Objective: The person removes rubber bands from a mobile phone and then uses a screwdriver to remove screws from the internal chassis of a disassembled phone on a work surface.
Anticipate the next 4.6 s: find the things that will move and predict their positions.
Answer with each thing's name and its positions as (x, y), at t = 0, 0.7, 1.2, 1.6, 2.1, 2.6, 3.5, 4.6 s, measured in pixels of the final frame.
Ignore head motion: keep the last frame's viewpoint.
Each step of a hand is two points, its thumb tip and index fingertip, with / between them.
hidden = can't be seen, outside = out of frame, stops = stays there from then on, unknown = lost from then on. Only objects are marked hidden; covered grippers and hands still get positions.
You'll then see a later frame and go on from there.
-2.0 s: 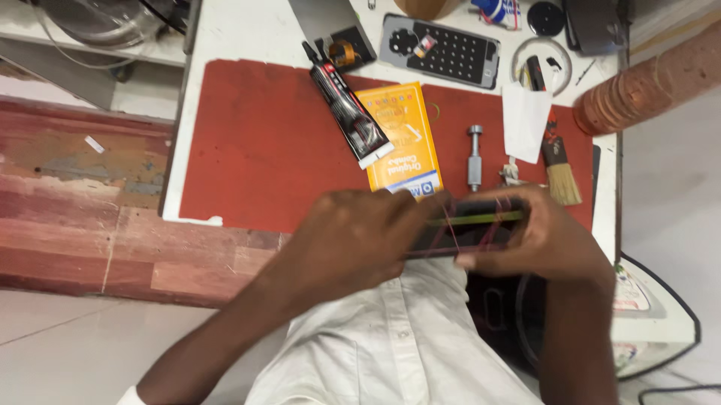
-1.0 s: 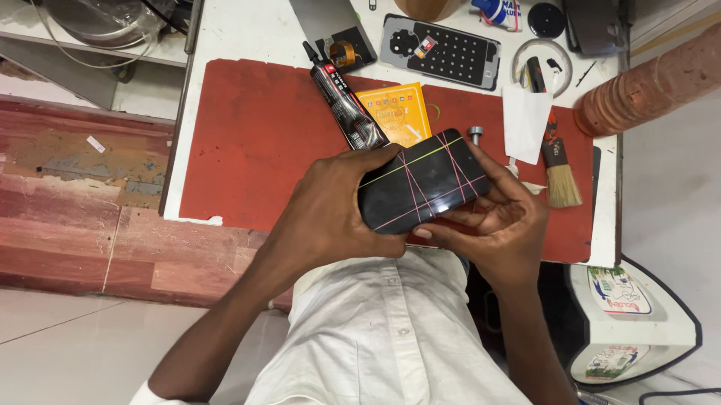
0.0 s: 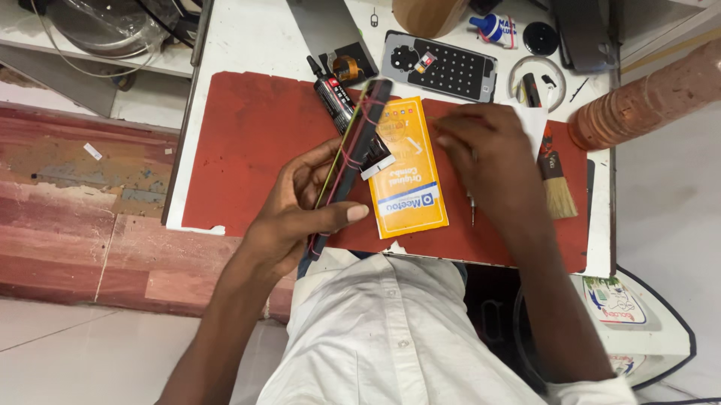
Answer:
black smartphone wrapped in rubber bands: (350, 166) (386, 192) (371, 183) (325, 150) (394, 135) (414, 190) (420, 177) (412, 208)
green rubber band: (431, 142) (429, 169) (440, 201) (526, 205) (463, 211) (472, 213) (452, 215) (419, 210)
left hand: (357, 217)/(359, 139) (383, 250)/(421, 167) (345, 243)/(417, 175) (310, 196)/(378, 151) (408, 179)/(368, 129) (382, 245)/(436, 160) (422, 219)/(414, 157) (388, 245)/(416, 169)
right hand: (442, 142)/(441, 124) (440, 170)/(430, 166) (454, 190)/(422, 179) (666, 215)/(676, 196) (436, 217)/(457, 165) (462, 208)/(460, 174) (474, 290)/(468, 204) (460, 217)/(463, 183)

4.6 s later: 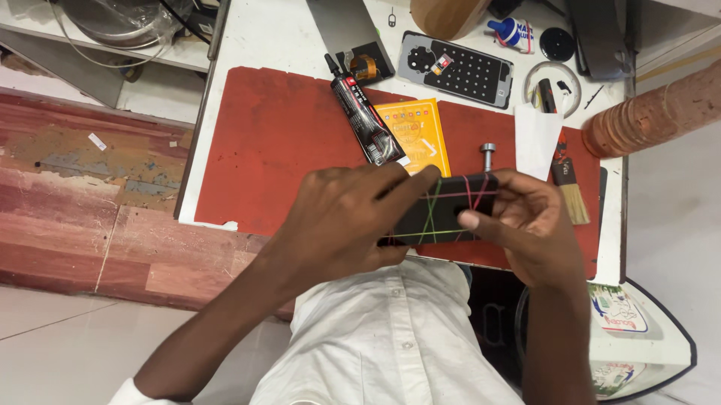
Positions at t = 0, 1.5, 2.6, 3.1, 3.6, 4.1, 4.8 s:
black smartphone wrapped in rubber bands: (422, 211) (422, 198) (19, 34) hidden hidden hidden hidden
green rubber band: (430, 214) (447, 203) hidden hidden hidden hidden hidden
left hand: (397, 248)/(429, 173) (398, 240)/(368, 58) (191, 99)/(74, 24) outside unknown
right hand: (470, 222)/(474, 188) (495, 212)/(496, 162) (456, 165)/(466, 113) (423, 177)/(431, 148) (425, 208)/(432, 184) (422, 194)/(429, 169) outside

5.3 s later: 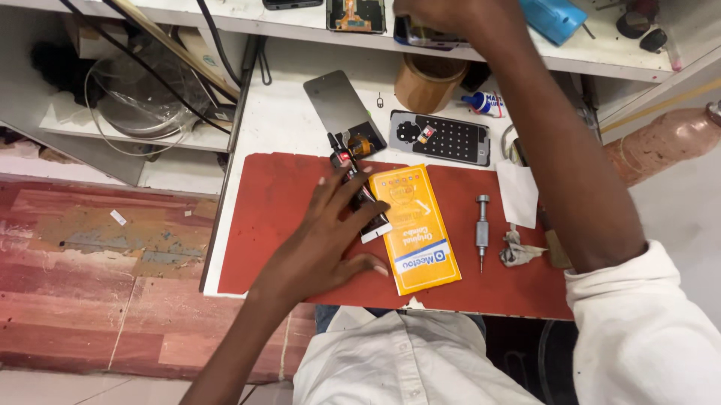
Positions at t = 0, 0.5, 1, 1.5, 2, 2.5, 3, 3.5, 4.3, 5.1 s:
phone chassis with exposed battery: (435, 18) (458, 31) (409, 223) (422, 245) (420, 244) (442, 255) (429, 250) (437, 261) (391, 213) (373, 213)
black glue tube: (359, 194) (345, 203) (354, 206) stops
red rubber band: hidden hidden (401, 198) (430, 207) (440, 214) (488, 199) (445, 213) (547, 153) (426, 257) (446, 219)
green rubber band: hidden hidden hidden (438, 243) (434, 251) (460, 245) (451, 256) (457, 268) (403, 192) (382, 190)
yellow rubber band: hidden hidden (392, 234) (408, 246) (407, 243) (405, 243) (404, 243) (413, 256) (369, 192) (349, 219)
left hand: (382, 268)/(384, 206) (363, 257)/(367, 222) (356, 219)/(411, 191) (389, 215)/(416, 179) (411, 198)/(421, 158) (441, 234)/(464, 194) (399, 190)/(447, 178) (408, 211)/(468, 237) (400, 180)/(362, 135) (382, 189)/(361, 153)

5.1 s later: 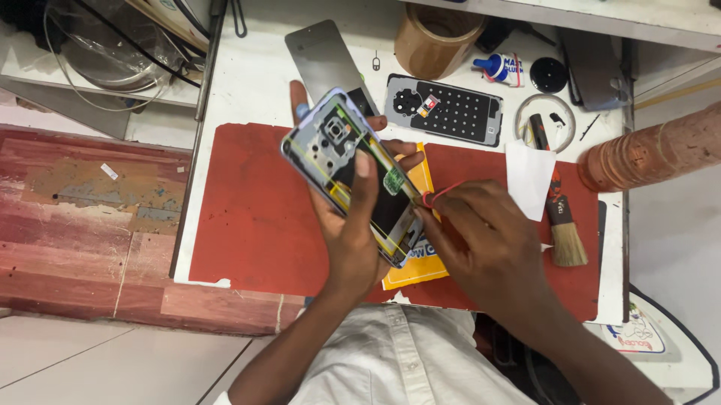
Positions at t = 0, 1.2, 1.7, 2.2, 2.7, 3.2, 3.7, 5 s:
phone chassis with exposed battery: (363, 180) (362, 191) (426, 211) (447, 228) (450, 237) (373, 188) (373, 185) (440, 218)
red rubber band: (442, 194) (443, 192) (482, 177) (476, 166) (503, 221) (462, 223) (420, 232) (620, 173)
green rubber band: (381, 155) (372, 153) (412, 170) (454, 188) (510, 208) hidden hidden (596, 195)
yellow rubber band: (332, 186) (328, 210) (401, 239) (422, 264) (375, 221) (337, 188) (358, 198) (579, 200)
left hand: (365, 153)/(349, 109) (417, 195)/(301, 123) (462, 301)/(397, 188) (482, 306)/(442, 206) (449, 269)/(454, 183) (379, 166)/(384, 131) (297, 210)/(304, 106) (378, 184)/(404, 123)
right hand: (421, 218)/(434, 203) (433, 210)/(448, 190) (449, 191)/(472, 175) (471, 197)/(471, 178) (552, 209)/(526, 222) (467, 236)/(469, 222) (409, 249)/(421, 226) (606, 200)/(591, 153)

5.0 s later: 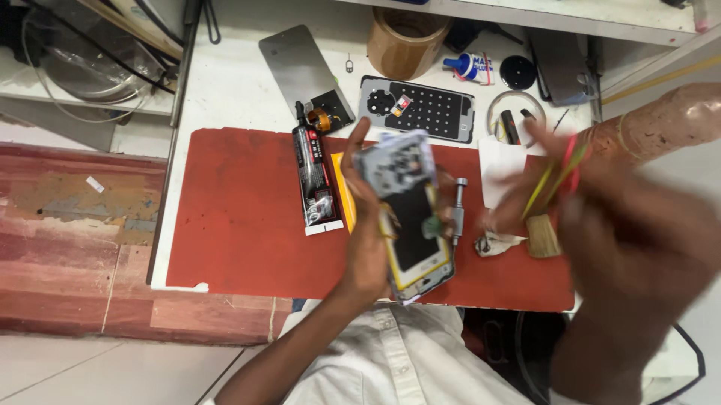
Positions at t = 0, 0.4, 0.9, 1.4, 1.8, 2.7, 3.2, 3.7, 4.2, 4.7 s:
phone chassis with exposed battery: (408, 216) (358, 211) (365, 210) (379, 207) (381, 210) (349, 229) stops
black glue tube: (315, 175) (315, 175) (315, 175) (315, 175) (315, 175) (283, 159) (223, 177) (152, 204) (129, 228) (159, 212)
gray dotted phone back cover: (417, 109) (417, 109) (417, 109) (417, 109) (417, 109) (402, 109) (401, 122) (293, 200) (249, 224) (246, 216)
red rubber band: (571, 163) hidden hidden hidden hidden hidden hidden (473, 115) stops
green rubber band: (552, 186) hidden hidden hidden hidden hidden hidden (490, 135) stops
yellow rubber band: (537, 191) hidden hidden hidden hidden hidden hidden (485, 146) stops
left hand: (346, 187)/(371, 128) (308, 171)/(346, 148) (353, 170)/(338, 149) (401, 184)/(340, 132) (407, 192)/(350, 136) (324, 181)/(317, 149) (254, 188)/(247, 163) (179, 199)/(162, 170) (153, 224)/(132, 195) (194, 214)/(168, 184)
right hand: (557, 189)/(539, 145) (521, 123)/(524, 105) (523, 126)/(522, 114) (527, 115)/(528, 105) (478, 118)/(485, 106) (425, 148)/(431, 79) (427, 168)/(439, 90) (338, 223)/(310, 150) (297, 224)/(252, 178) (284, 218)/(247, 173)

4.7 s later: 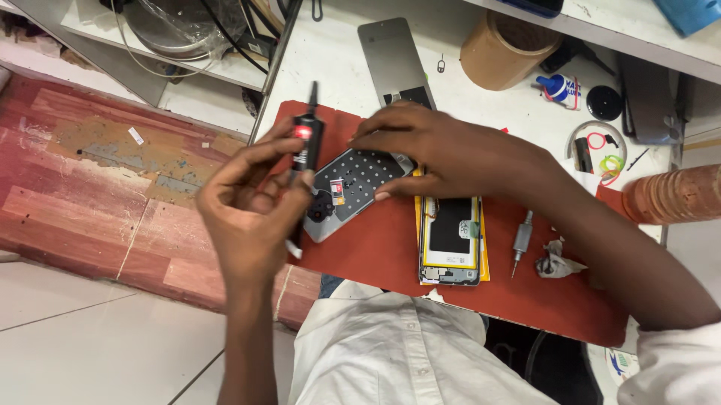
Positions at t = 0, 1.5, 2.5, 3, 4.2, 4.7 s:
black glue tube: (303, 163) (508, 108) (512, 116) stops
gray dotted phone back cover: (351, 188) (359, 169) (353, 180) (356, 182) (353, 182) (361, 168)
silver precision screwdriver: (523, 236) (523, 236) (455, 160) (390, 171) (391, 155) (405, 160)
left hand: (309, 174)/(294, 139) (366, 214)/(325, 153) (345, 210)/(324, 184) (352, 214)/(327, 186) (350, 209)/(327, 182) (378, 199)/(359, 171)
right hand: (382, 199)/(356, 147) (515, 132)/(537, 104) (458, 166)/(490, 115) (400, 170)/(423, 128) (399, 156)/(431, 105) (413, 161)/(447, 113)

